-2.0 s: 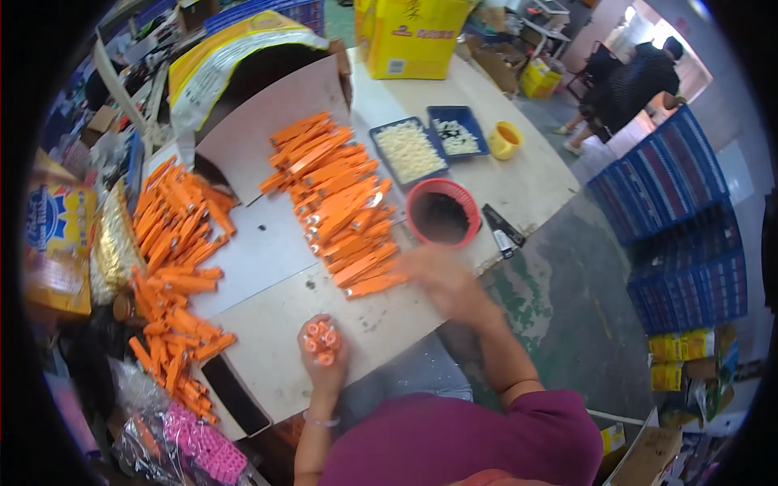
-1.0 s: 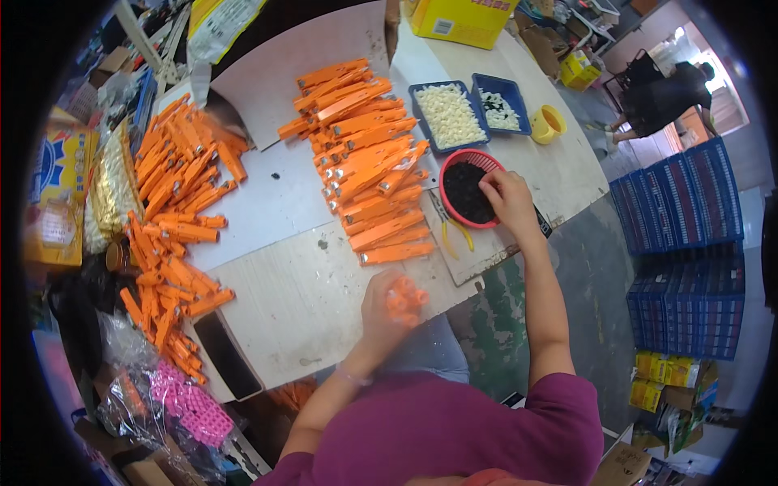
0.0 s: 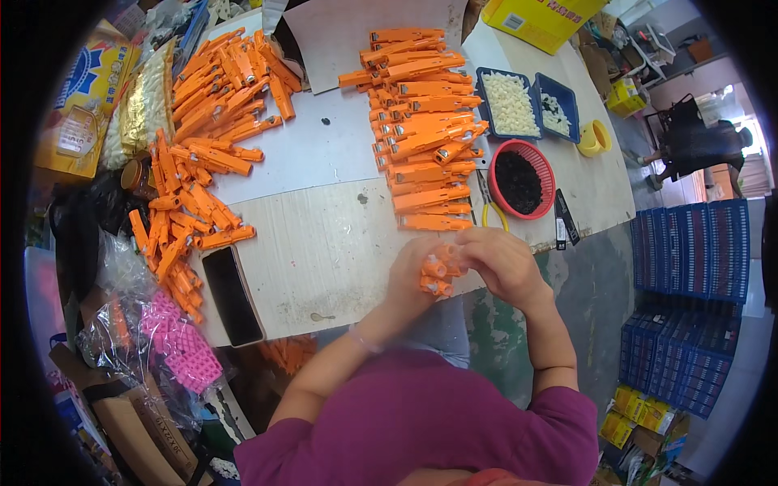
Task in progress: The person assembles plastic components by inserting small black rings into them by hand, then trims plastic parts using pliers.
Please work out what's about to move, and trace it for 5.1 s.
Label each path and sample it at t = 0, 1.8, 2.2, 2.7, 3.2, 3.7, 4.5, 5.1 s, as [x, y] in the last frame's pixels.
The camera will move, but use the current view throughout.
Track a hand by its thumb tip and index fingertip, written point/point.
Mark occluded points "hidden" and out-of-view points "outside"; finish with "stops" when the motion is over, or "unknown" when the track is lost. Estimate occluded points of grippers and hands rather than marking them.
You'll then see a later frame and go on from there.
right hand: [470, 259]/[464, 250] [467, 269]/[469, 262] [461, 269]/[462, 259] [472, 283]/[472, 267] [525, 183]/[530, 181] [518, 187]/[523, 187] [450, 279]/[448, 270] [453, 280]/[454, 275]

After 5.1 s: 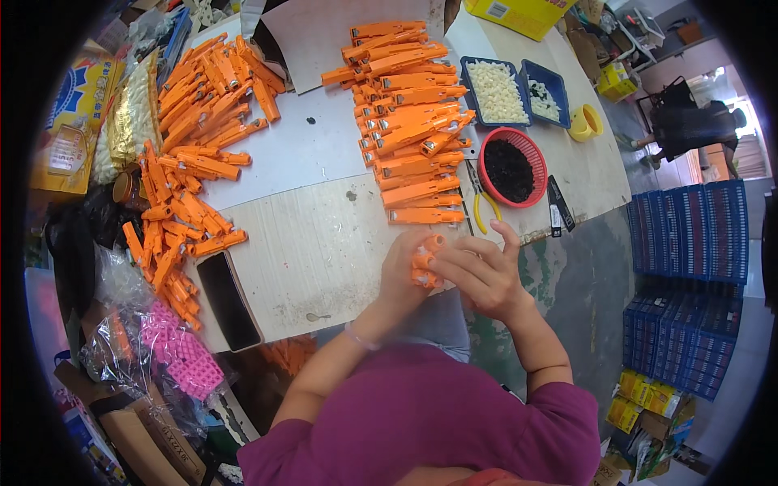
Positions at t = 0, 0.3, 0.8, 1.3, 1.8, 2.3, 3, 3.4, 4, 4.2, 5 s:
left hand: [447, 272]/[428, 234] [447, 272]/[428, 233] [440, 260]/[428, 234] [439, 261]/[426, 234] [446, 273]/[427, 232] [445, 274]/[427, 232] [438, 258]/[423, 231] [439, 258]/[422, 231] [439, 260]/[424, 232] [439, 264]/[427, 231] [440, 266]/[431, 234]
right hand: [446, 273]/[446, 268] [448, 267]/[444, 263] [518, 183]/[524, 178] [512, 187]/[511, 182] [444, 283]/[442, 279] [441, 281]/[441, 280] [506, 117]/[509, 111] [487, 103]/[496, 102] [473, 208]/[470, 196] [462, 257]/[466, 249] [476, 268]/[472, 256]

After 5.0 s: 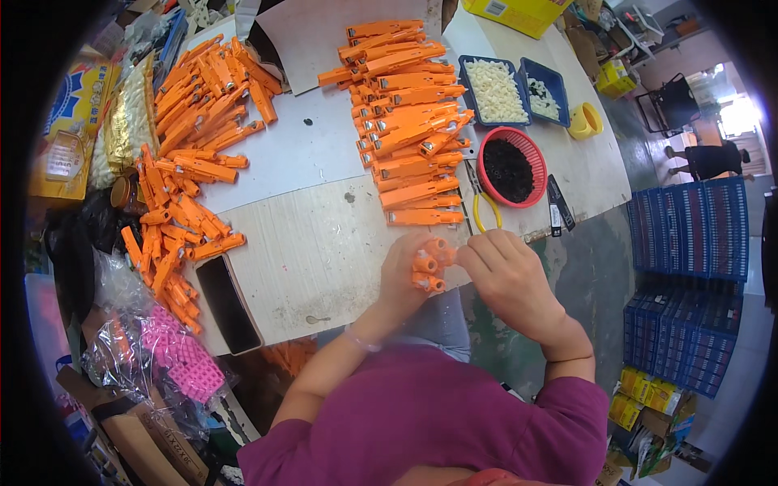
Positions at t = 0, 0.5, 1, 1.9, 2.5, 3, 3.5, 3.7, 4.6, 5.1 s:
bunch of orange plastic housings: [429, 265] [394, 262] [426, 261] [420, 265] [403, 262] [433, 263] [430, 272] [433, 273] [426, 267] [434, 265]
left hand: [439, 268]/[429, 237] [422, 269]/[404, 240] [444, 274]/[426, 234] [441, 270]/[423, 238] [427, 262]/[410, 239] [441, 262]/[430, 236] [446, 272]/[434, 241] [446, 273]/[437, 242] [438, 261]/[427, 240] [443, 267]/[432, 237]
right hand: [475, 271]/[471, 260] [430, 284]/[428, 268] [446, 274]/[446, 257] [457, 248]/[456, 233] [470, 110]/[483, 108] [473, 236]/[475, 223] [449, 254]/[454, 246] [468, 266]/[464, 256] [485, 111]/[492, 109] [473, 232]/[471, 220]

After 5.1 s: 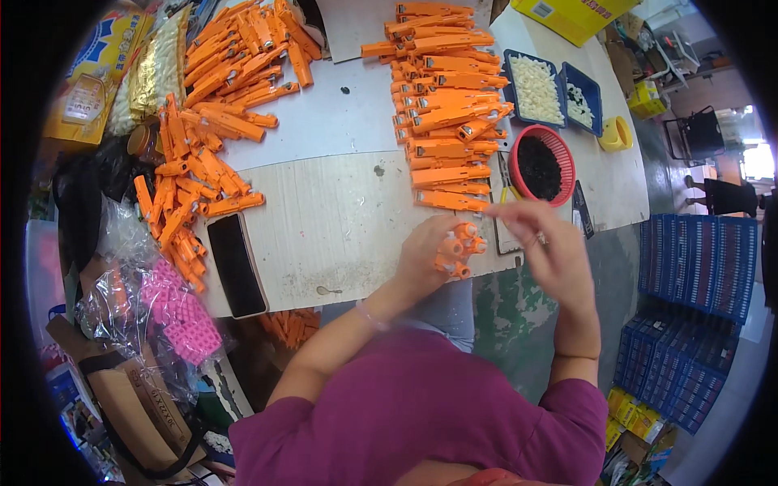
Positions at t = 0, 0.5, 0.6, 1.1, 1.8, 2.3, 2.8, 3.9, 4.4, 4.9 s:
bunch of orange plastic housings: [457, 249] [460, 251] [460, 250] [457, 252] [451, 245] [453, 243] [454, 246] [452, 239] [450, 235] [445, 233]
right hand: [507, 219]/[506, 207] [469, 258]/[470, 253] [469, 255]/[470, 251] [482, 264]/[474, 253] [525, 111]/[534, 112] [533, 101]/[535, 104] [532, 215]/[528, 212] [470, 269]/[466, 262] [477, 270]/[467, 260] [468, 267]/[471, 258]

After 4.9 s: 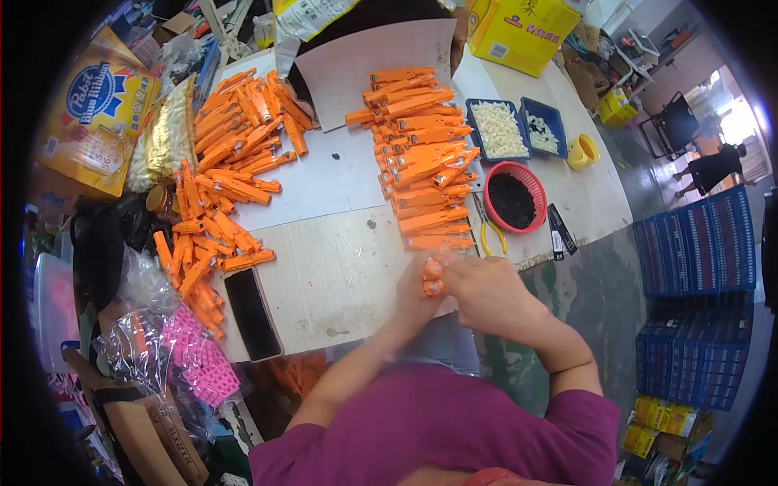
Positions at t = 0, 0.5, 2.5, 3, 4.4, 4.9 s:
bunch of orange plastic housings: [434, 273] [462, 132] hidden hidden hidden hidden
left hand: [451, 278]/[436, 252] [453, 154]/[454, 112] [272, 89]/[250, 79] [282, 105]/[270, 85] [410, 297]/[367, 268] [415, 303]/[398, 271]
right hand: [454, 297]/[455, 289] [462, 285]/[469, 284] [420, 286]/[428, 283] [407, 291]/[415, 285] [384, 308]/[389, 255] [380, 333]/[393, 268]

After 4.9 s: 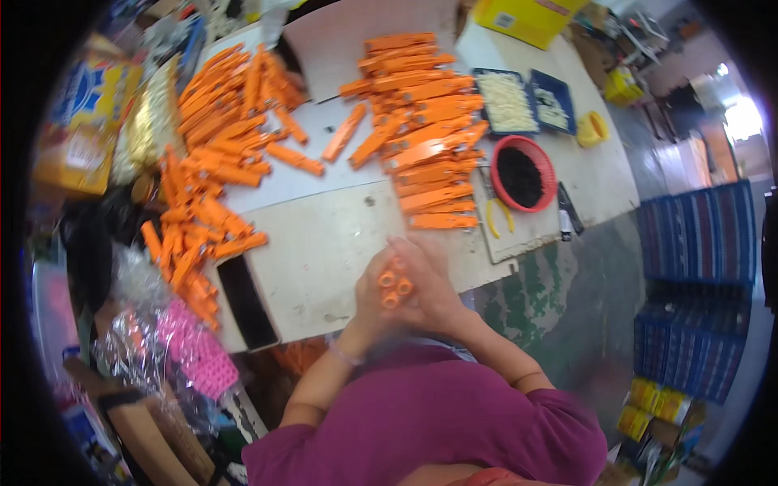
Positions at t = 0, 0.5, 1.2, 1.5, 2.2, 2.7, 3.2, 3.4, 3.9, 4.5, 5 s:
bunch of orange plastic housings: [395, 284] [426, 275] [435, 271] stops
left hand: [416, 285]/[398, 252] [438, 272]/[424, 247] [442, 274]/[430, 243] [446, 277]/[434, 243] [446, 272]/[431, 241] [439, 271]/[427, 242] [442, 270]/[430, 241] [445, 274]/[431, 242] [446, 279]/[434, 244] [444, 272]/[431, 242] [440, 270]/[429, 241]
right hand: [380, 320]/[392, 251] [525, 184]/[529, 179] [486, 228]/[487, 218] [462, 255]/[454, 239] [489, 235]/[468, 230] [524, 190]/[526, 182] [515, 190]/[518, 185] [460, 263]/[456, 255] [457, 277]/[450, 271] [537, 187]/[542, 177] [526, 188]/[529, 182]

